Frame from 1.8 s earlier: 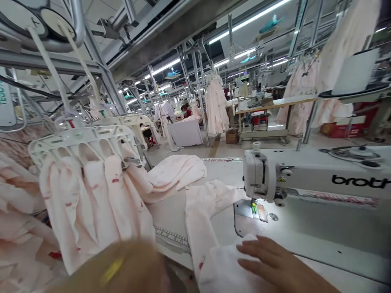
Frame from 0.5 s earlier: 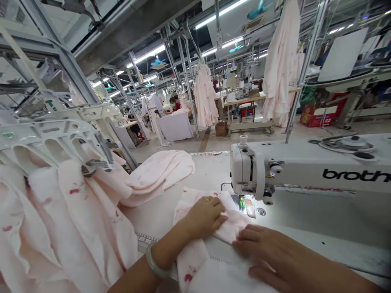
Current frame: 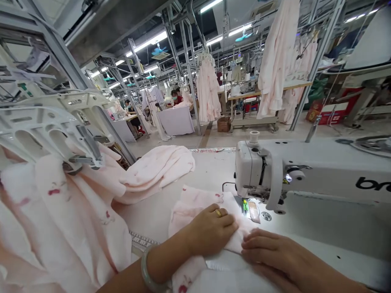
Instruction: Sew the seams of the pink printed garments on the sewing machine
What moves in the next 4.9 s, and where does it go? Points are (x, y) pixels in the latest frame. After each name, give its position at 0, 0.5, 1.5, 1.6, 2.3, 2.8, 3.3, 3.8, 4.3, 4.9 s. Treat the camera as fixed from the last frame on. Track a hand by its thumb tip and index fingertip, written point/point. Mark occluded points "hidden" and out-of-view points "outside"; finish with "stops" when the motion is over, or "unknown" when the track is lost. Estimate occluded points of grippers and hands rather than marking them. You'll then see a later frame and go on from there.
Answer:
pink printed fabric piece: (199, 236) (205, 237) (204, 237) (204, 238) (206, 240) (207, 245) (205, 243) stops
left hand: (233, 232)/(236, 228) (234, 231)/(244, 226) (238, 218)/(246, 216) (237, 218)/(245, 214) (232, 217)/(246, 219) (233, 222)/(250, 227) (232, 224)/(248, 229) (237, 221)/(249, 221) (231, 213)/(243, 211) (229, 208)/(243, 207)
right hand: (255, 268)/(239, 261) (258, 255)/(244, 238) (260, 237)/(248, 224) (259, 238)/(248, 222) (264, 232)/(252, 224) (263, 237)/(250, 233) (254, 229)/(249, 216) (262, 233)/(247, 226) (260, 233)/(249, 217) (256, 244)/(246, 234)

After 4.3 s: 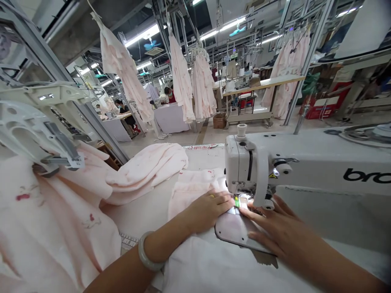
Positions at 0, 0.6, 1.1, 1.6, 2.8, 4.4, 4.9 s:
pink printed fabric piece: (195, 240) (195, 241) (195, 244) (191, 224) (181, 217) (236, 201) (186, 206)
left hand: (222, 209)/(235, 207) (219, 205)/(234, 204) (197, 221)/(201, 206) (185, 185)/(185, 176) (232, 229)/(238, 229) unknown
right hand: (250, 229)/(240, 213) (246, 240)/(236, 231) (245, 267)/(242, 263) outside (245, 250)/(233, 223) (253, 230)/(246, 221) (251, 231)/(246, 232)

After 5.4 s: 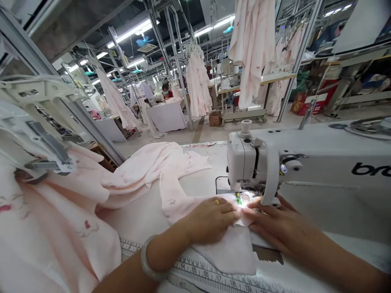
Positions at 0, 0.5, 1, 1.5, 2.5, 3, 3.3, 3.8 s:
pink printed fabric piece: (186, 208) (187, 207) (188, 206) (185, 203) (200, 256) (204, 281) (217, 273) (227, 289)
left hand: (230, 221)/(239, 220) (227, 214)/(238, 211) (233, 217)/(238, 214) (226, 209)/(236, 202) (184, 254)/(177, 261) (228, 264)/(220, 232) (223, 268)/(209, 244) (255, 276)/(246, 253)
right hand: (255, 224)/(242, 215) (252, 223)/(239, 209) (253, 231)/(239, 213) (254, 224)/(243, 210) (245, 255)/(227, 230) (254, 272)/(228, 234) outside/(293, 276) (255, 257)/(242, 244)

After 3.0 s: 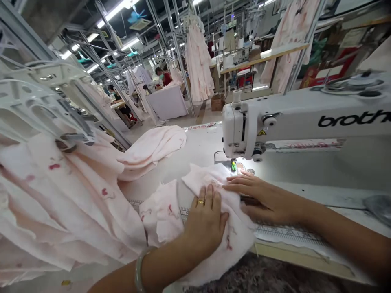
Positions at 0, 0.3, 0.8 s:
pink printed fabric piece: (205, 220) (214, 214) (221, 222)
left hand: (224, 211)/(218, 191) (220, 214)/(209, 200) (243, 213)/(237, 201)
right hand: (242, 210)/(224, 189) (259, 217)/(271, 209) (244, 202)/(235, 196)

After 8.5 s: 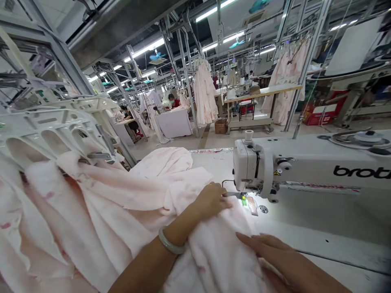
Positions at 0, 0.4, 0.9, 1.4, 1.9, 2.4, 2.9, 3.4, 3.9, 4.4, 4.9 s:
large pink printed garment: (183, 216) (187, 206) (188, 209) (185, 211) (187, 211) (189, 210) (188, 211) (186, 208) (189, 206) (191, 208) (190, 210)
left hand: (231, 206)/(227, 202) (237, 195)/(230, 199) (239, 215)/(237, 216) (243, 212)/(239, 212) (241, 211)/(238, 209) (242, 210)/(238, 211) (240, 210)/(236, 211) (238, 205)/(237, 206) (237, 202)/(236, 204) (238, 206)/(238, 201) (238, 210)/(249, 210)

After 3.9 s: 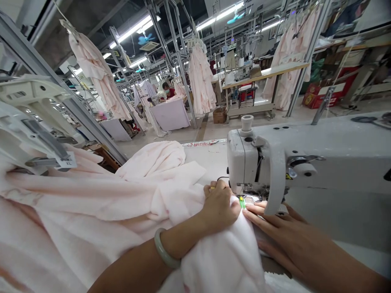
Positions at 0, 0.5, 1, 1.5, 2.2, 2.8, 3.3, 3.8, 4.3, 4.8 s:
large pink printed garment: (177, 212) (178, 215) (177, 217) (175, 230) (179, 233) (174, 222) (177, 225) (176, 222) stops
left hand: (233, 202)/(232, 204) (234, 209)/(234, 203) (234, 215)/(247, 213) (241, 282)/(244, 260) (237, 245)/(253, 246) (244, 227)/(249, 226) (235, 235)/(243, 231) (241, 208)/(241, 206) (236, 222)/(247, 224) (242, 227)/(250, 230)
right hand: (257, 237)/(240, 210) (265, 234)/(250, 230) (262, 237)/(247, 220) outside outside (275, 258)/(259, 267) (269, 256)/(258, 263) (257, 235)/(240, 217) (265, 244)/(248, 233) (271, 271)/(265, 283)

